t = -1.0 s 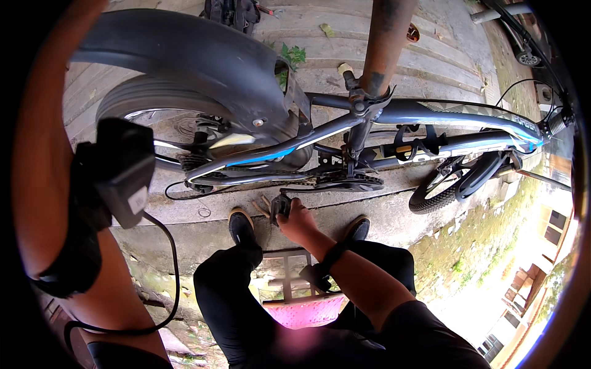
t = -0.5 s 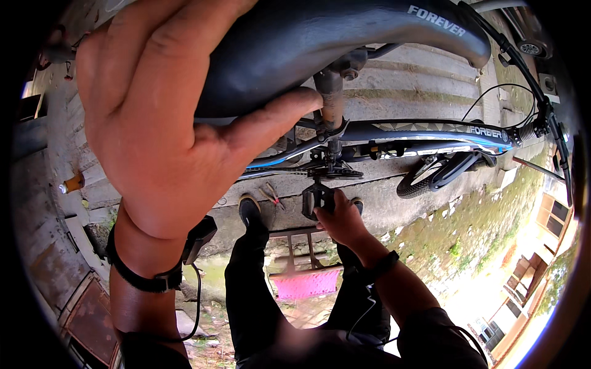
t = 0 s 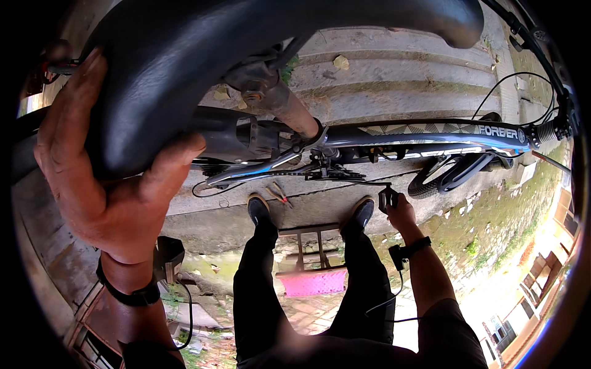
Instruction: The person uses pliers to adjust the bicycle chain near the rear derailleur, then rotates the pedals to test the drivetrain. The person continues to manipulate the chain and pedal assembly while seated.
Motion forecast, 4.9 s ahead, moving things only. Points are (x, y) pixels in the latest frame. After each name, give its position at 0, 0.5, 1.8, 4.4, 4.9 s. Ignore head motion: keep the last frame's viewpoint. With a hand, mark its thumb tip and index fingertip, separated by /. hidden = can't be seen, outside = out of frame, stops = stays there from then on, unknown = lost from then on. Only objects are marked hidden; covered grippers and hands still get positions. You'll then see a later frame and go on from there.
black bicycle pedal with crank: (387, 198) (294, 195) (286, 195) (399, 189) (399, 189)
left hand: (183, 138)/(100, 56) (119, 132)/(80, 94) (102, 85)/(104, 26) unknown
right hand: (387, 206)/(394, 200) (293, 210)/(296, 204) (282, 203)/(287, 201) (400, 189)/(402, 186) (399, 185)/(402, 184)

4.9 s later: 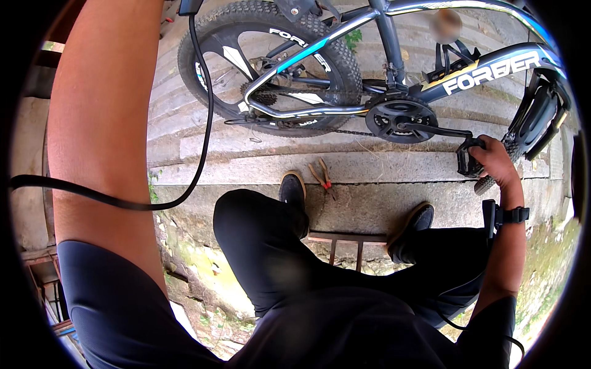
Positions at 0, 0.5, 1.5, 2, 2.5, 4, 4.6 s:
black bicycle pedal with crank: (470, 157) (460, 148) (472, 151) (473, 151) (470, 153) (344, 150) (444, 169)
right hand: (470, 148)/(472, 152) (474, 143)/(477, 143) (481, 137)/(470, 143) (478, 138)/(469, 143) (475, 139)/(467, 145) (339, 154)/(342, 161) (442, 175)/(444, 178)

